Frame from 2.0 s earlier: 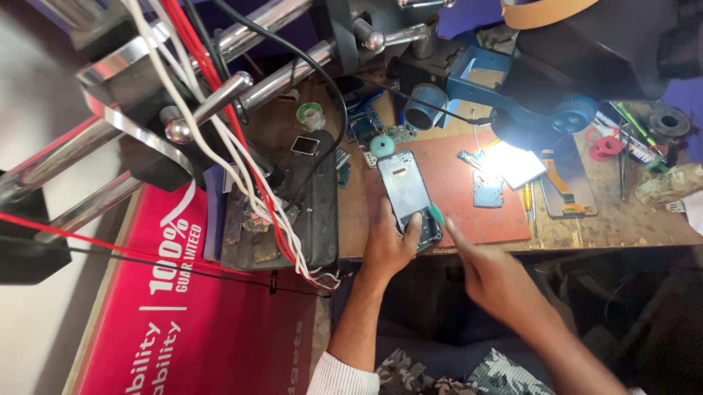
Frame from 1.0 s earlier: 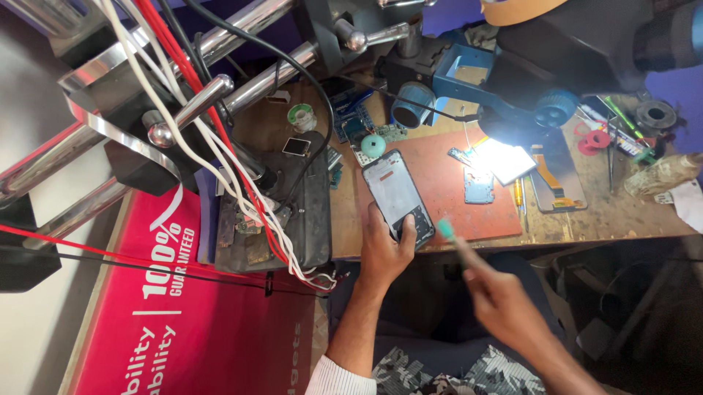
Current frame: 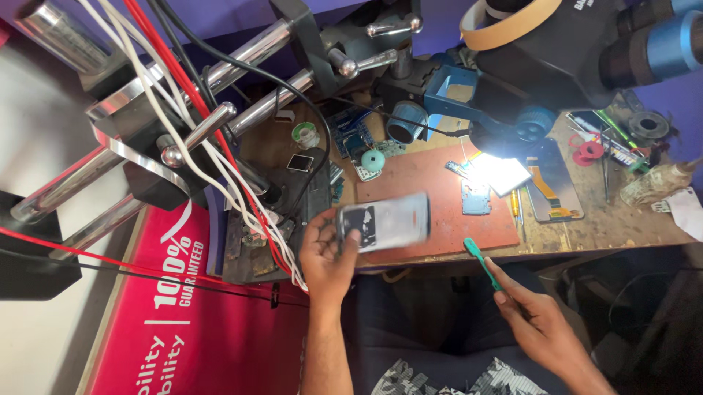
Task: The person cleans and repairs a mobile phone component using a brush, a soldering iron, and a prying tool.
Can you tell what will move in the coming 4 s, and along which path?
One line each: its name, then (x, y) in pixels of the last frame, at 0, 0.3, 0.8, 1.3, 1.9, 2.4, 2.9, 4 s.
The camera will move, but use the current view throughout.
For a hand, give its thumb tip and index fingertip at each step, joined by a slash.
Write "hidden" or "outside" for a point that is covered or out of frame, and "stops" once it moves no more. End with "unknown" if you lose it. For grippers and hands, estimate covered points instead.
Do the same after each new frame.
phone frame chassis: (382, 223) (400, 256) (413, 254) (411, 255) (413, 255) (414, 256) (427, 244) (415, 239)
green toothbrush: (488, 271) (479, 273) (436, 234) (425, 213) (415, 232) (471, 207) (558, 187) (552, 194)
thin black prying tool: (605, 178) (605, 178) (605, 178) (605, 178) (605, 178) (605, 178) (605, 178) (477, 230)
left hand: (360, 235)/(338, 209) (393, 218)/(393, 219) (403, 221)/(398, 219) (403, 222)/(399, 217) (404, 224)/(402, 220) (404, 220)/(400, 218) (385, 209)/(387, 210) (391, 216)/(385, 208)
right hand: (496, 299)/(490, 258) (482, 297)/(476, 253) (441, 254)/(430, 211) (427, 229)/(427, 194) (431, 250)/(409, 212) (477, 233)/(464, 195) (579, 203)/(587, 191) (456, 221)/(466, 215)

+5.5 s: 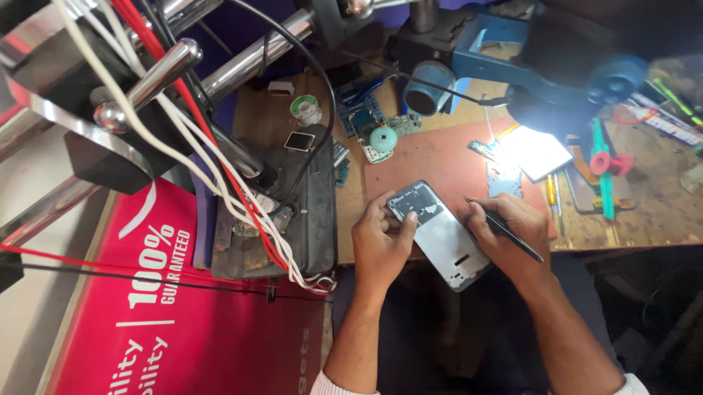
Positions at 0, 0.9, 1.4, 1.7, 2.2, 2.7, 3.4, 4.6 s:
phone frame chassis: (439, 236) (457, 245) (457, 238) (457, 239) (456, 240) (454, 242) stops
thin black prying tool: (506, 232) (477, 261) (468, 255) (469, 256) (471, 257) stops
left hand: (413, 213)/(397, 191) (439, 225)/(442, 210) (436, 226)/(439, 211) (437, 229)/(441, 213) (437, 226)/(439, 216) (434, 226)/(437, 216) stops
right hand: (473, 206)/(476, 201) (441, 227)/(446, 222) (440, 226)/(445, 220) (440, 229)/(445, 223) (446, 223)/(453, 224) (445, 225)/(451, 225) (438, 231)/(446, 229) (435, 234)/(443, 234)

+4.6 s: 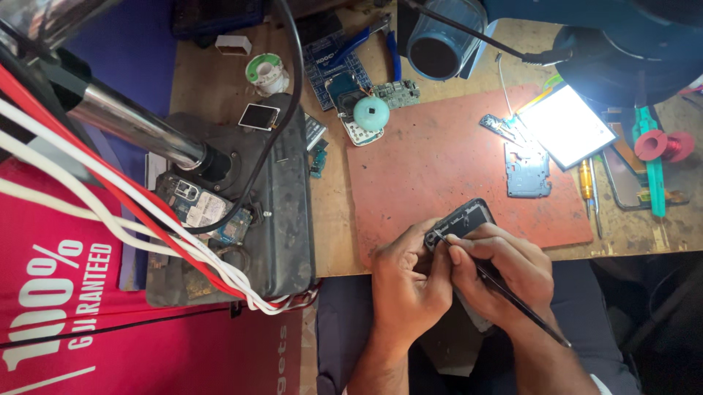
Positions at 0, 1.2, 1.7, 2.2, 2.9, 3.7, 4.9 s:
thin black prying tool: (506, 292) (538, 279) (532, 282) (505, 290) (504, 297) (505, 292) (499, 281)
right hand: (450, 246)/(461, 245) (495, 218)/(501, 222) (493, 217)/(503, 227) (461, 240)/(474, 237) (454, 245)/(467, 233) (460, 244)/(467, 237) (461, 236)/(470, 225)

